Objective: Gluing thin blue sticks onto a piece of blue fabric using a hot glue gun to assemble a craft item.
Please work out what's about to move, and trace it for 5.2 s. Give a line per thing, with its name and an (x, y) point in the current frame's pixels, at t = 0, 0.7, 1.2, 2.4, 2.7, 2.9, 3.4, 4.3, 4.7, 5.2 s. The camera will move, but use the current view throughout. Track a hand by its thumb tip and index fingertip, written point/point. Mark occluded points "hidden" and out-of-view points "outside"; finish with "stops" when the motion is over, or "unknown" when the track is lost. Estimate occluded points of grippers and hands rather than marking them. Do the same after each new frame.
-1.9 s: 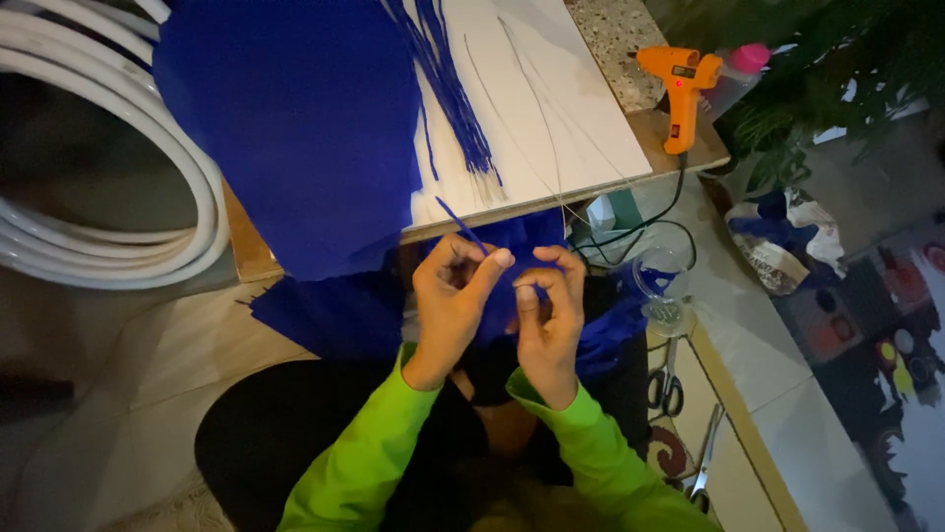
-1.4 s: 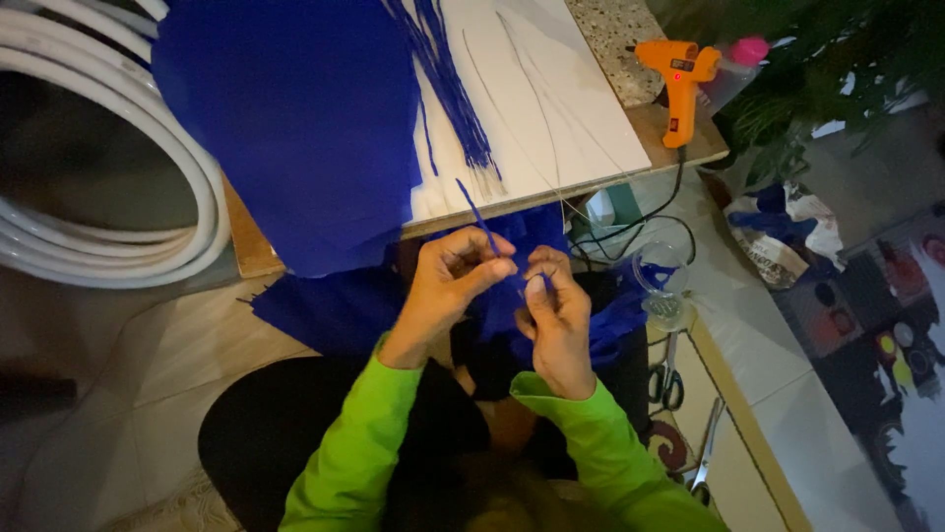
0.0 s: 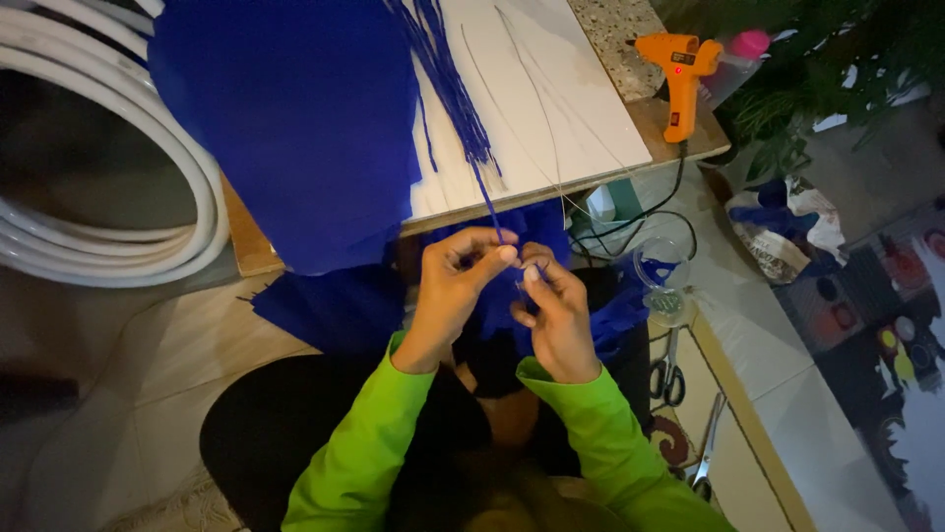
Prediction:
blue-wrapped thin wire stick: (503, 250) (499, 256) (500, 254) (503, 257) (501, 257) (502, 256) (504, 260) (502, 263) (503, 264) (514, 268)
left hand: (518, 250)/(515, 245) (502, 260)/(497, 262) (515, 250)/(496, 253) (513, 260)/(500, 262) (509, 255)/(492, 265) (512, 257)/(499, 259) (513, 266)/(508, 265) (501, 247)/(505, 256) (503, 247)/(500, 250) (509, 249)/(512, 253)
right hand: (527, 261)/(522, 269) (522, 263)/(515, 270) (518, 263)/(511, 261) (530, 267)/(522, 271) (522, 270)/(521, 266) (521, 276)/(519, 275) (534, 279)/(521, 258) (514, 275)/(515, 275) stops

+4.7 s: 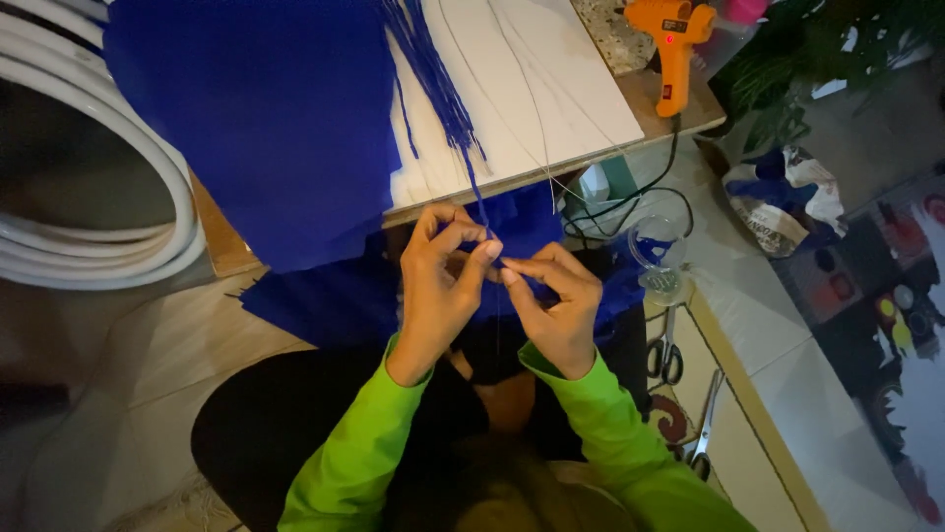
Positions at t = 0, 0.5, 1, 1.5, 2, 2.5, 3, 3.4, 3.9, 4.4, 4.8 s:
left hand: (490, 237)/(488, 240) (497, 239)/(501, 243) (501, 255)/(506, 261) (497, 241)/(494, 238) (482, 234)/(496, 222) (504, 249)/(498, 238) (495, 238)/(490, 246) (499, 234)/(493, 234) (502, 254)/(505, 255) (498, 258)/(498, 245) (504, 250)/(496, 229)
right hand: (503, 270)/(501, 261) (510, 266)/(510, 273) (508, 273)/(510, 275) (501, 272)/(504, 261) (506, 265)/(509, 275) (498, 272)/(504, 280) (499, 275)/(498, 275) (494, 262)/(499, 263) (505, 262)/(509, 273) (492, 262)/(494, 270) (498, 257)/(500, 269)

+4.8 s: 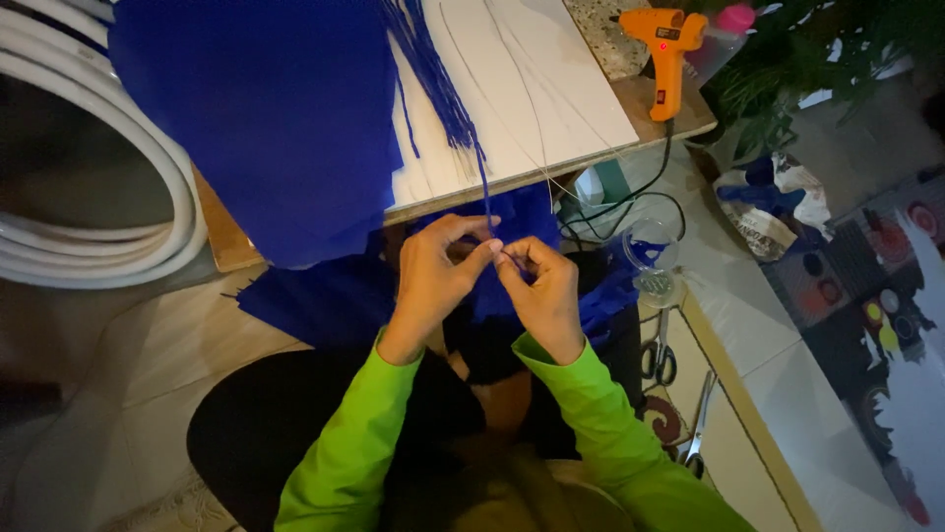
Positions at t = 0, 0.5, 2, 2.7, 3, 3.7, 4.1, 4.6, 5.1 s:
blue-wrapped thin wire stick: (492, 251) (488, 250) (492, 248) (477, 235) (467, 230) (458, 226) stops
orange hot glue gun: (666, 46) (666, 46) (666, 46) (666, 46) (669, 39) (579, 291) stops
narrow blue fabric strip: (499, 251) (494, 251) (502, 253) (504, 254) (497, 241) (487, 235) stops
left hand: (504, 246)/(497, 225) (494, 243)/(492, 211) (495, 250)/(491, 244) (486, 248)/(482, 239) (472, 240)/(470, 231) (468, 232)/(459, 227) (475, 231)/(471, 225) (478, 232)/(469, 224) (471, 229)/(463, 223)
right hand: (498, 254)/(500, 266) (496, 255)/(495, 263) (510, 253)/(506, 258) (708, 120)/(719, 106) (649, 61)/(657, 59) (553, 312)/(562, 325) (549, 310)/(576, 323) stops

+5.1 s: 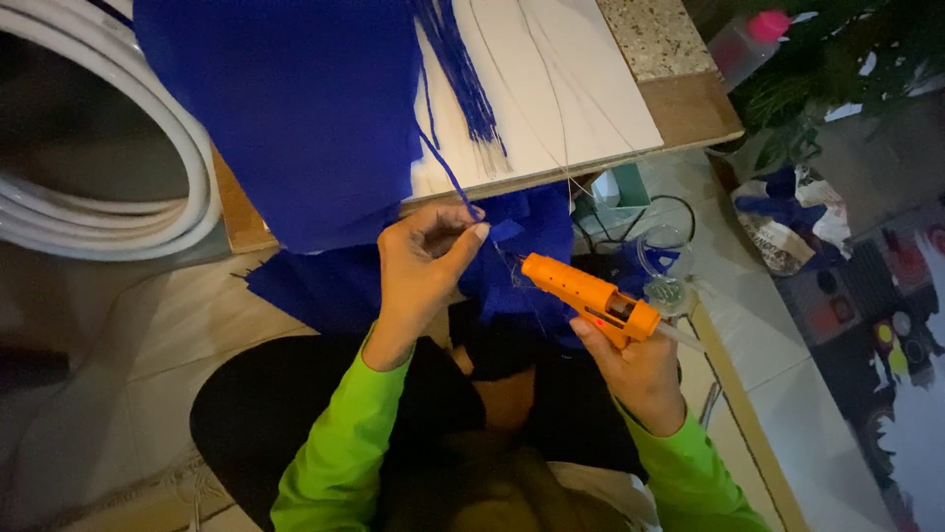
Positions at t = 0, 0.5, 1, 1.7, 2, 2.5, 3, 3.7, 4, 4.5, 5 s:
blue-wrapped thin wire stick: (477, 220) (472, 219) (488, 221) (491, 231) (489, 232) (491, 234) (491, 232) (494, 236) (491, 233) (489, 231) (499, 237)
orange hot glue gun: (592, 300) (591, 301) (651, 261) (696, 43) stops
narrow blue fabric strip: (505, 231) (501, 228) (514, 235) (516, 245) (514, 246) (516, 252) (514, 246) (514, 246) (508, 249) (509, 249) (517, 253)
left hand: (485, 228)/(477, 221) (482, 226)/(474, 220) (497, 229)/(488, 221) (497, 247)/(494, 236) (497, 243)/(491, 236) (501, 248)/(492, 246) (501, 241)/(495, 241) (509, 239)/(491, 249) (509, 236)/(498, 234) (511, 231)/(490, 239) (516, 250)/(509, 246)
right hand: (560, 321)/(594, 330) (564, 318)/(591, 337) (664, 279)/(617, 274) (680, 65)/(685, 66) (670, 70)/(682, 67) (546, 249)/(519, 220) (532, 239)/(520, 241) (525, 249)/(510, 254) (519, 250)/(503, 257) (526, 243)/(506, 251) (531, 246)/(518, 258)

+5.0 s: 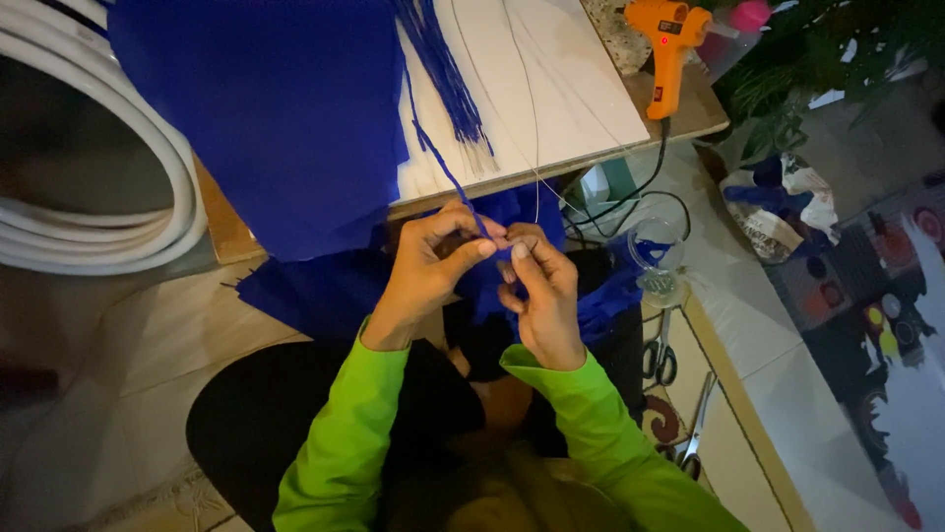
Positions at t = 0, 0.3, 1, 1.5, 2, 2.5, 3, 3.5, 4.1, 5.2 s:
narrow blue fabric strip: (503, 251) (501, 242) (501, 249) (511, 248) (513, 249) (505, 249) (529, 268) (512, 271) (511, 264) (526, 259)
left hand: (503, 248)/(496, 245) (495, 237)/(485, 239) (502, 228)/(480, 234) (511, 223)/(499, 220) (511, 241)/(506, 237) (503, 230)/(489, 236) (486, 243)/(469, 244) (500, 255)/(486, 254) (510, 243)/(493, 251) (510, 240)/(501, 241)
right hand: (517, 245)/(505, 257) (516, 242)/(502, 251) (513, 243)/(500, 250) (527, 240)/(511, 252) (527, 238)/(520, 252) (513, 243)/(510, 245) (565, 303)/(572, 265) (503, 280)/(495, 273) (521, 270)/(511, 263) (533, 255)/(521, 259)

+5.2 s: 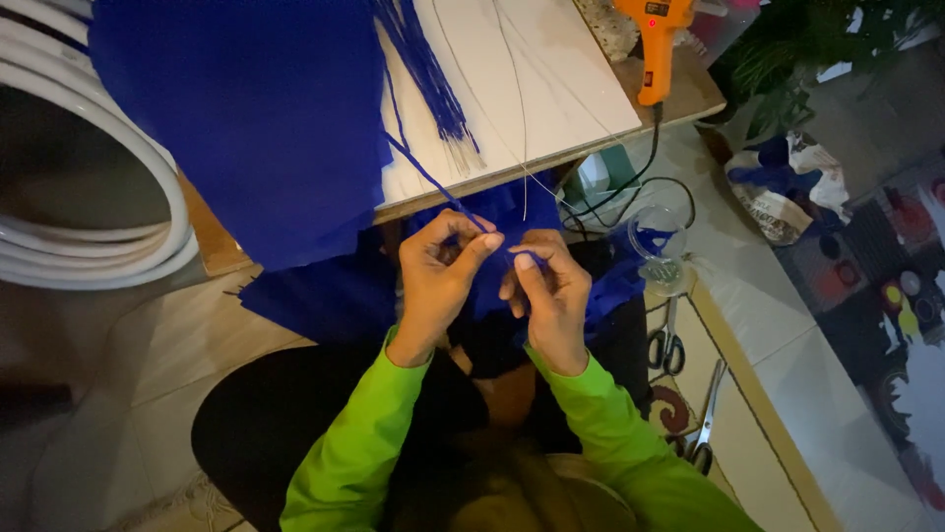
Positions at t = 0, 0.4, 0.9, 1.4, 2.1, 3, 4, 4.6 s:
blue-wrapped thin wire stick: (484, 231) (484, 230) (480, 229) (488, 237) (480, 228) (495, 227) (502, 230) (460, 225)
left hand: (499, 237)/(490, 238) (500, 233)/(483, 241) (493, 229)/(480, 241) (507, 253)/(503, 256) (490, 232)/(485, 248) (505, 241)/(503, 239) (510, 242)/(514, 235) (474, 233)/(470, 233)
right hand: (522, 251)/(511, 256) (516, 251)/(503, 251) (495, 261)/(502, 253) (513, 264)/(519, 274) (506, 257)/(507, 252) (516, 253)/(512, 257) (514, 252)/(513, 250) (544, 258)/(543, 264)

